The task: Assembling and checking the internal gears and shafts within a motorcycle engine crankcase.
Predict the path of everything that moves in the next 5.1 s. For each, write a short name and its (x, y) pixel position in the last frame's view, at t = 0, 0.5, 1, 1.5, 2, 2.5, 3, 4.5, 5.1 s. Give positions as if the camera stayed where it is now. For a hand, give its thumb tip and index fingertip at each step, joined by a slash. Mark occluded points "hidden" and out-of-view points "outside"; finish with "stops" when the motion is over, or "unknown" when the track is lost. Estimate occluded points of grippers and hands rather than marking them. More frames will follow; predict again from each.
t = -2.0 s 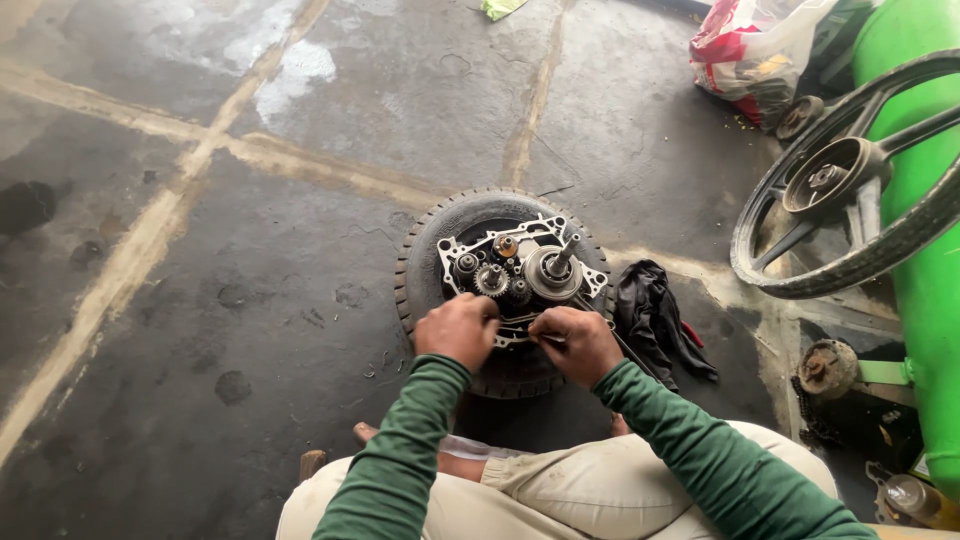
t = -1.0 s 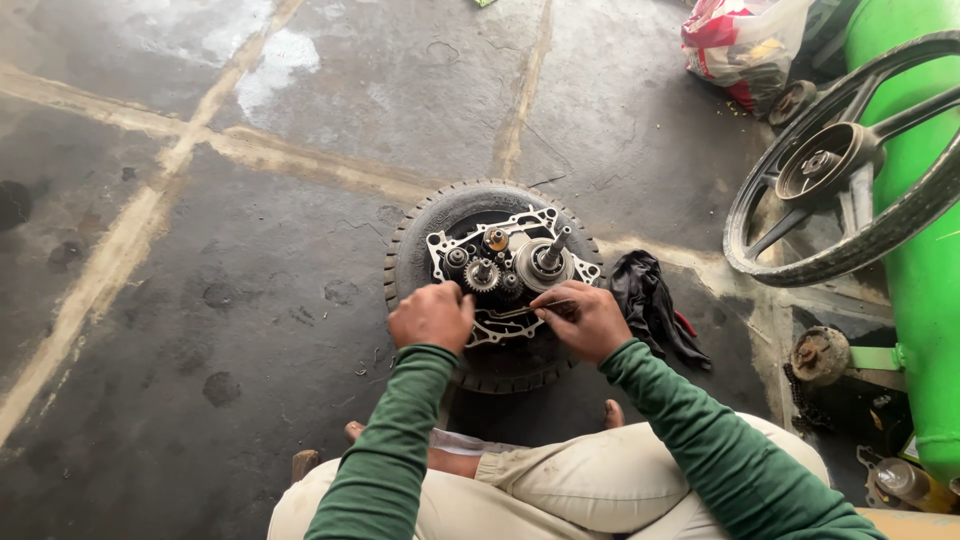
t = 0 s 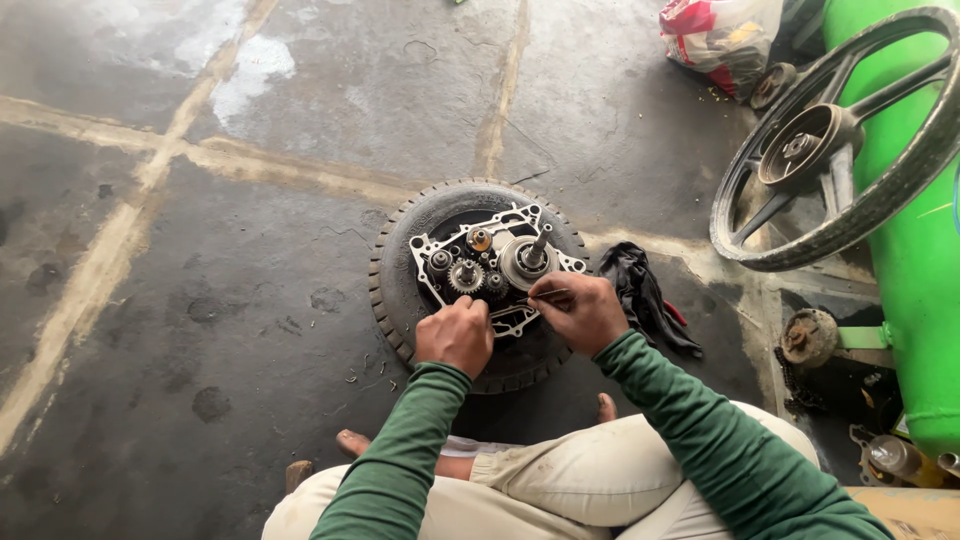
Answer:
left hand: (486, 316)/(477, 321) (459, 311)/(446, 314) (419, 299)/(400, 292) (449, 309)/(429, 308) (461, 322)/(435, 307) (460, 329)/(436, 304) (465, 330)/(437, 303) (479, 325)/(454, 313) (481, 325)/(463, 315)

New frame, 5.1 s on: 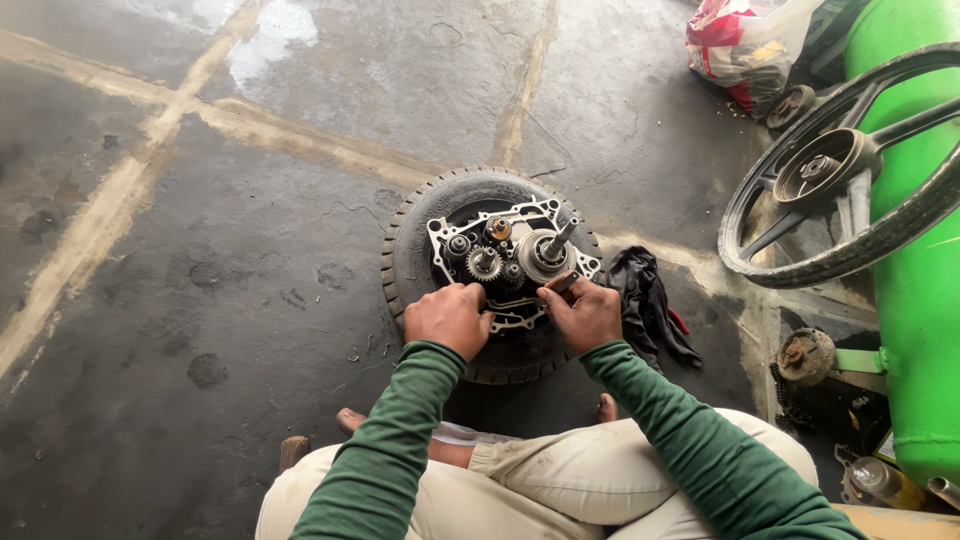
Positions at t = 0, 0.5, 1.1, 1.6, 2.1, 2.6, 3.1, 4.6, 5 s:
thin metal scraper blade: (559, 283) (579, 272) (609, 258) (605, 263) (581, 280) (565, 299) (545, 303) (562, 299) (572, 301)
left hand: (491, 316)/(473, 305) (529, 308)/(527, 307) (522, 310)/(519, 318) (527, 300)/(527, 301) (377, 254)/(360, 262) (429, 269)/(414, 264) (439, 275)/(425, 271) (458, 287)/(442, 287) (463, 289)/(445, 287)
right hand: (543, 290)/(548, 287) (559, 278)/(564, 277) (586, 265)/(592, 260) (586, 272)/(596, 268) (567, 289)/(573, 281) (553, 303)/(557, 293) (542, 305)/(536, 296) (547, 306)/(545, 298) (563, 298)/(555, 294)

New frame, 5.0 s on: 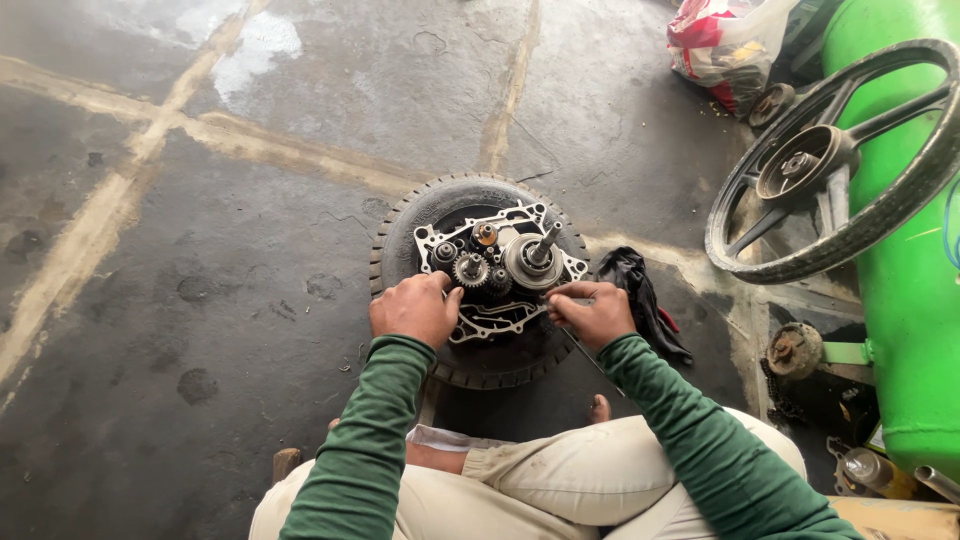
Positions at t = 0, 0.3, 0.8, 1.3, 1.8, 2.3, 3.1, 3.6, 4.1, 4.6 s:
left hand: (459, 292)/(441, 291) (460, 292)/(442, 291) (462, 295)/(445, 296) (483, 316)/(464, 313) (505, 339)/(489, 329) (505, 338)/(490, 328) (529, 329)/(523, 311) stops

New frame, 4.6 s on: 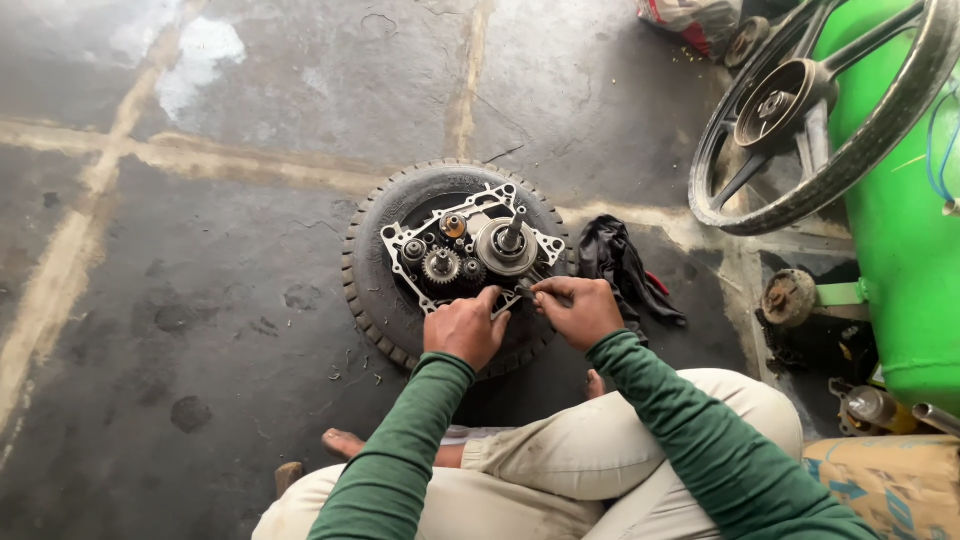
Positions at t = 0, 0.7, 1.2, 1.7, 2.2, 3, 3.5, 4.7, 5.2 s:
thin metal scraper blade: (540, 295) (543, 294) (540, 296) (535, 300) (537, 300) (528, 298) (525, 299) (534, 275) (532, 273)
left hand: (509, 315)/(497, 295) (510, 319)/(499, 297) (509, 319)/(498, 295) (509, 325)/(498, 293) (510, 325)/(499, 293) (506, 324)/(495, 291) (504, 324)/(490, 291) (504, 297)/(493, 291) (496, 284)/(484, 288)
right hand: (544, 296)/(539, 287) (545, 293)/(538, 286) (541, 297)/(535, 289) (537, 301)/(534, 295) (538, 298)/(535, 290) (541, 298)/(533, 293) (535, 296)/(528, 297) (534, 273)/(529, 263) (528, 273)/(525, 260)

